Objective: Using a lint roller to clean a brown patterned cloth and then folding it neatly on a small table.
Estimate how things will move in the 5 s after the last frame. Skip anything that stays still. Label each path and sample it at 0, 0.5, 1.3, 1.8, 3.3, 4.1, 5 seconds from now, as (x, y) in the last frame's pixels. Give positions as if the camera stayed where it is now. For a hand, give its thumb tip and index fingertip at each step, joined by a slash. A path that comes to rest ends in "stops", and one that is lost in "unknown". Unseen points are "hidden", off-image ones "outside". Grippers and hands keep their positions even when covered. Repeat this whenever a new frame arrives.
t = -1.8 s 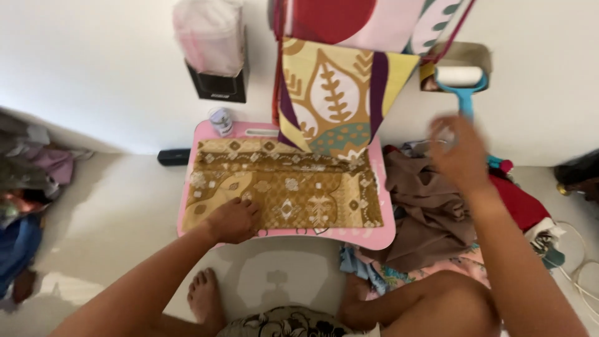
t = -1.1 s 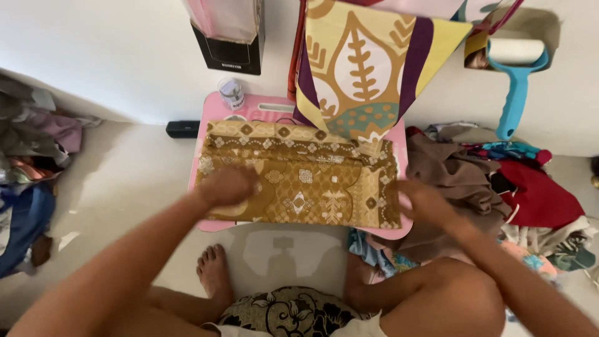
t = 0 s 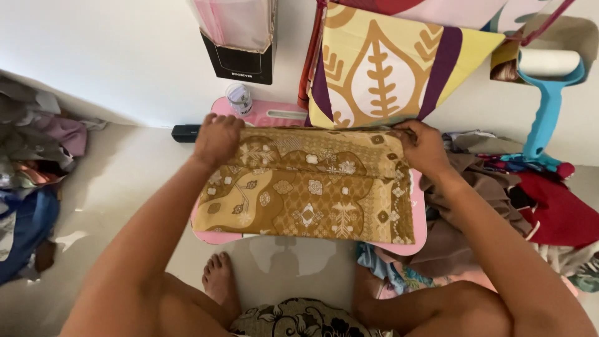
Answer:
brown patterned cloth: (307, 184) (306, 213) (306, 210) (308, 209) (304, 177) stops
left hand: (242, 137)/(241, 129) (214, 177)/(216, 173) (199, 216)/(207, 217) (197, 225)/(203, 224) (220, 128)/(204, 104) (217, 168)/(213, 161) (219, 180)/(204, 155)
right hand: (400, 131)/(395, 127) (408, 198)/(398, 193) (390, 240)/(391, 240) (396, 235)/(394, 231) (404, 140)/(411, 126) (393, 182)/(394, 176) (400, 192)/(406, 180)

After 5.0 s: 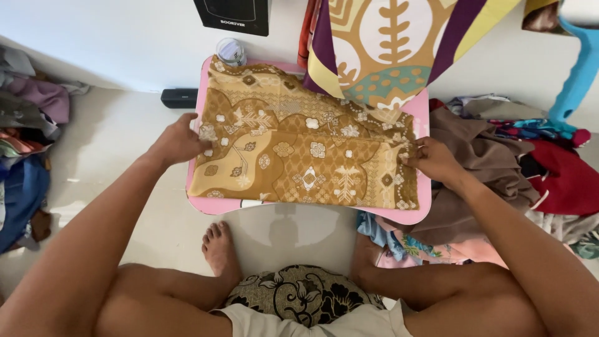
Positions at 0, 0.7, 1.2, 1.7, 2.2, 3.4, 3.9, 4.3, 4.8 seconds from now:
brown patterned cloth: (305, 140) (306, 143) (303, 145) (302, 143) (303, 143) (304, 172) (303, 169) stops
left hand: (214, 148)/(197, 120) (202, 189)/(187, 147) (281, 171)/(281, 147) (269, 157)/(250, 127) (233, 102)/(210, 70) (195, 177)/(199, 171) (186, 181)/(193, 178) (187, 182)/(191, 181) (184, 184)/(186, 187)
right hand: (406, 160)/(413, 147) (384, 215)/(394, 191) (299, 180)/(299, 157) (371, 163)/(388, 142) (374, 134)/(386, 110) (406, 197)/(395, 186) (403, 203)/(393, 196) (400, 202)/(395, 200) (400, 201)/(399, 201)

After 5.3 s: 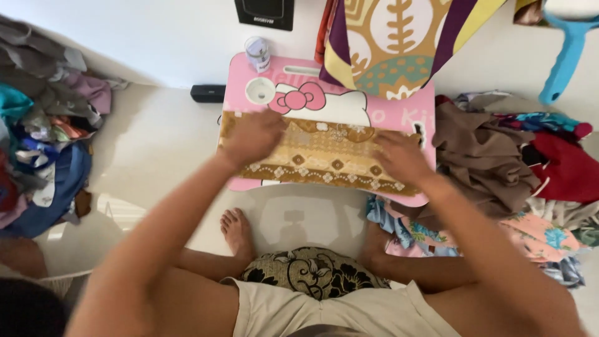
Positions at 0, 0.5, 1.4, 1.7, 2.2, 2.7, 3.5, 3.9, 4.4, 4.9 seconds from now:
left hand: (278, 145)/(281, 129) (323, 154)/(321, 134) (317, 187)/(318, 168) (315, 183)/(316, 173) (321, 174)/(317, 174) (323, 170)/(319, 163) (328, 160)/(326, 138) (228, 147)/(213, 140) (226, 153)/(224, 157) (219, 153)/(217, 155)
right hand: (373, 156)/(371, 144) (331, 148)/(330, 132) (329, 146)/(325, 128) (329, 146)/(325, 128) (329, 146)/(325, 127) (325, 152)/(323, 129) (355, 149)/(363, 127) (329, 144)/(330, 120) (313, 145)/(317, 122) (308, 150)/(311, 125)

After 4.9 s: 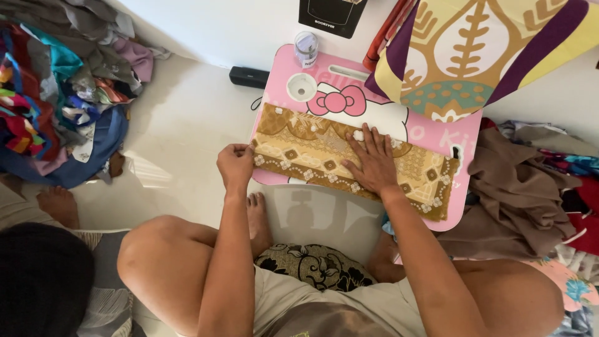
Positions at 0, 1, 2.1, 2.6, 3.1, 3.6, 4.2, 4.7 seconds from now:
left hand: (252, 149)/(249, 150) (343, 148)/(337, 123) (307, 136)/(294, 111) (306, 140)/(295, 113) (292, 140)/(282, 112) stops
right hand: (340, 161)/(347, 134) (341, 162)/(353, 132) (417, 164)/(441, 141) (391, 161)/(414, 136) (437, 173)/(464, 156) (453, 207)/(461, 200) (438, 203)/(438, 203) (439, 201)/(439, 199)

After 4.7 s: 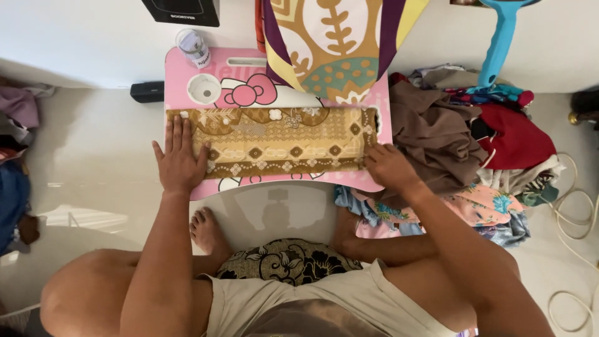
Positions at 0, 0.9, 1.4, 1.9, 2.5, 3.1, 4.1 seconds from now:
blue lint roller: (504, 23) (504, 23) (504, 23) (504, 23) (504, 23) (504, 23) outside
right hand: (367, 163)/(367, 161) (363, 163)/(363, 161) (358, 170)/(358, 162) (302, 156)/(307, 135) (309, 139)/(309, 113) (258, 165)/(259, 138) (486, 37)/(505, 21)

